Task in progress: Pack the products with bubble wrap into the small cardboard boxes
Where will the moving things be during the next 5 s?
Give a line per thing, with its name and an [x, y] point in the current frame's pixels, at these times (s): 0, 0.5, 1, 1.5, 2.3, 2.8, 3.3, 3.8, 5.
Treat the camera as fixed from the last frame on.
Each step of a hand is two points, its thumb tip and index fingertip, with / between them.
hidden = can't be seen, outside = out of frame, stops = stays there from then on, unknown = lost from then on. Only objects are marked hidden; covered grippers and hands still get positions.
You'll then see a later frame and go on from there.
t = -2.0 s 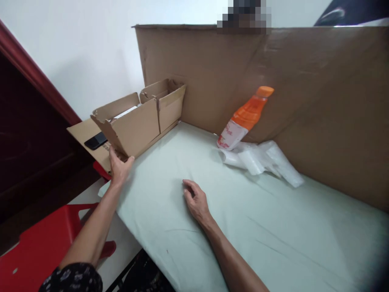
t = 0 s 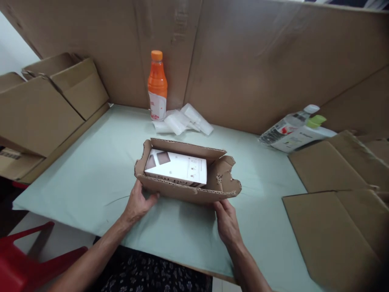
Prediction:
small cardboard box with white carton: [185, 173] [177, 149] [179, 150] [170, 148] [170, 137] [175, 132] stops
bubble wrap sheet: hidden hidden hidden [217, 178] [216, 175] [201, 179] [195, 191] [189, 203] [185, 199]
left hand: [156, 189]/[149, 174] [149, 165]/[147, 153] [150, 166]/[148, 156] [146, 165]/[144, 159] [144, 159]/[138, 149] [157, 151]/[148, 136] [180, 191]/[185, 183] [168, 234]/[178, 224] [172, 225]/[179, 212]
right hand: [213, 194]/[208, 192] [202, 154]/[200, 159] unknown

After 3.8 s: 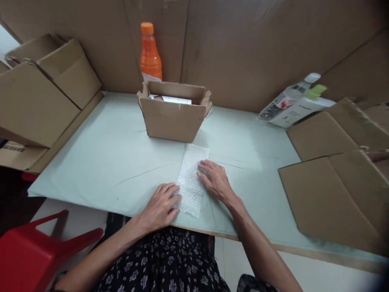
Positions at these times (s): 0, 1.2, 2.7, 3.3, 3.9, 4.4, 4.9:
bubble wrap sheet: [192, 180] [189, 176] [179, 195] [187, 196] [216, 82] [199, 112] [197, 112]
left hand: [175, 207]/[183, 198] [178, 199]/[183, 187] [178, 193]/[170, 176] [182, 201]/[182, 178] [165, 107]/[172, 90] [164, 118]/[175, 107] [162, 118]/[167, 105]
right hand: [199, 175]/[196, 168] [194, 202]/[186, 198] [190, 198]/[187, 193] [194, 194]/[193, 182] [227, 81]/[231, 78] [201, 104]/[200, 106] [201, 105]/[201, 107]

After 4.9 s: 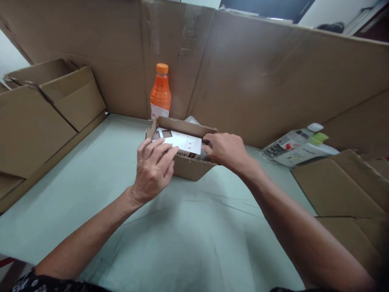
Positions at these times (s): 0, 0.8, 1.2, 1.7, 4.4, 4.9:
small cardboard box with white carton: [182, 150] [178, 173] [128, 172] [116, 156] [97, 112] [97, 112]
small cardboard box with tissue packs: [362, 237] [362, 237] [362, 237] hidden [204, 208] [191, 183]
bubble wrap sheet: [205, 152] [171, 173] [152, 185] [123, 184] hidden hidden
left hand: [168, 160]/[177, 149] [147, 180]/[141, 164] [97, 169]/[95, 158] [105, 203]/[102, 182] [164, 220]/[157, 193] [162, 201]/[155, 187]
right hand: [210, 145]/[208, 146] [205, 199]/[206, 200] [154, 216]/[150, 196] [127, 192]/[128, 174] [306, 254]/[297, 236] [216, 219]/[211, 219]

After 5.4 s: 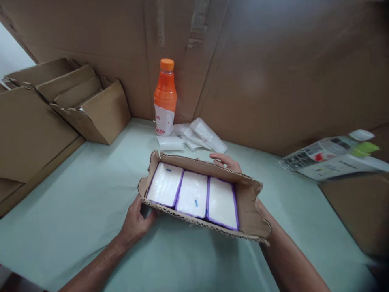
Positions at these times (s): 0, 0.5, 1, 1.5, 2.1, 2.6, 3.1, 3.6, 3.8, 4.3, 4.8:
small cardboard box with tissue packs: [201, 199] [201, 194] [203, 194] [201, 193] [194, 202] [185, 201] [197, 184] [199, 190] stops
curled bubble wrap sheet: [170, 144] [174, 139] [182, 151] [182, 151] hidden hidden hidden hidden hidden hidden hidden
long bubble wrap sheet: [208, 135] [208, 135] [206, 133] [211, 125] [269, 193] [275, 239] [275, 239] [275, 239] [275, 239] [254, 230] [196, 247]
left hand: [157, 205]/[153, 189] [155, 205]/[151, 184] [156, 204]/[153, 191] [155, 204]/[153, 196] [154, 204]/[152, 194] [152, 208]/[147, 197] [158, 189]/[153, 182] [155, 207]/[146, 184] [159, 198]/[151, 177] [144, 232]/[142, 211] [157, 193]/[148, 171]

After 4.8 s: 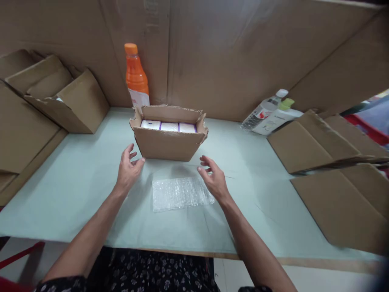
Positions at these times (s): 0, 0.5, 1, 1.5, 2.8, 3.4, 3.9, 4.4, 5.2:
small cardboard box with tissue packs: [169, 134] [169, 134] [169, 134] [169, 134] [169, 134] [169, 134] [169, 134] [169, 134] [198, 146]
long bubble wrap sheet: [182, 193] [182, 193] [177, 201] [181, 202] [177, 194] [169, 120] [170, 131] [171, 129] [189, 139]
left hand: [145, 158]/[135, 144] [145, 163]/[139, 150] [149, 193]/[151, 195] [152, 193]/[156, 189] [150, 199]/[152, 186] [144, 119]/[147, 123] [147, 130]/[141, 129] [164, 118]/[151, 122] [162, 163]/[159, 147]
right hand: [197, 167]/[198, 156] [198, 168]/[200, 157] [201, 190]/[202, 191] [206, 195]/[208, 186] [195, 197]/[199, 184] [199, 126]/[192, 128] [192, 137]/[190, 133] [180, 124]/[191, 137] [210, 160]/[212, 157]

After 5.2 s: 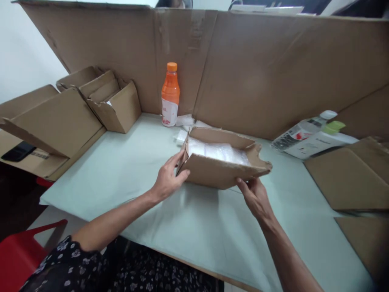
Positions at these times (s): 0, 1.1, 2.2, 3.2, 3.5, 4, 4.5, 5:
small cardboard box with tissue packs: [222, 160] [100, 146] [100, 138] stops
small cardboard box with snack bags: [368, 247] [368, 247] [368, 247] [368, 247] outside [388, 265] [190, 192] [203, 187]
curled bubble wrap sheet: [181, 138] [181, 138] [187, 132] [201, 140] [198, 145] [194, 143] stops
long bubble wrap sheet: [216, 152] [87, 141] [72, 133] hidden hidden hidden hidden hidden
left hand: [185, 170]/[184, 154] [111, 186]/[88, 174] [100, 170]/[100, 167] [197, 152]/[196, 144] [189, 164]/[188, 154] [181, 211]/[186, 204] [163, 208]/[159, 187] [169, 204]/[165, 189]
right hand: [233, 176]/[236, 173] [119, 160]/[122, 142] [186, 149]/[185, 144] [273, 239]/[267, 221] outside [387, 262]/[381, 256] [239, 239]/[228, 230] [216, 224]/[217, 212]

